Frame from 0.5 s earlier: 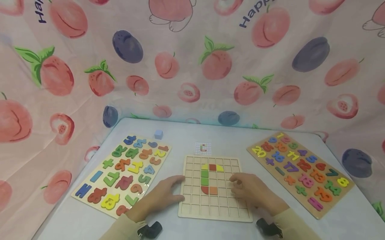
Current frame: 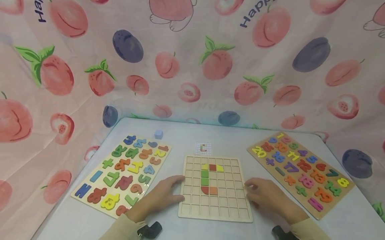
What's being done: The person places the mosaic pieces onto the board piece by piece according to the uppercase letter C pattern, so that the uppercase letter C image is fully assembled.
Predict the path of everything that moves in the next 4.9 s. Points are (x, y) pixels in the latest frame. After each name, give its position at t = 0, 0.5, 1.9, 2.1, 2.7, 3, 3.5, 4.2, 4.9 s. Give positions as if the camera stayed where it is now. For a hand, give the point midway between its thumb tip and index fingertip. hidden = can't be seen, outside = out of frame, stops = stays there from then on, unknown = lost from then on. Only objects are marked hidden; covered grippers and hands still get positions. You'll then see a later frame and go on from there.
small red mosaic piece: hidden hidden (253, 196) (252, 196) (251, 194) (250, 193) (251, 191) (243, 187) (229, 188)
right hand: (246, 190) (251, 195) (251, 195) (251, 194) (248, 194) (248, 193) (248, 191) (240, 188) (227, 188)

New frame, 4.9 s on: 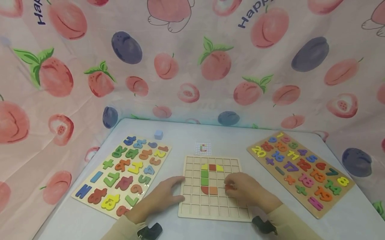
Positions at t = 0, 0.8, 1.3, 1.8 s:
small red mosaic piece: (229, 187) (223, 188) stops
right hand: (227, 187) (220, 190) stops

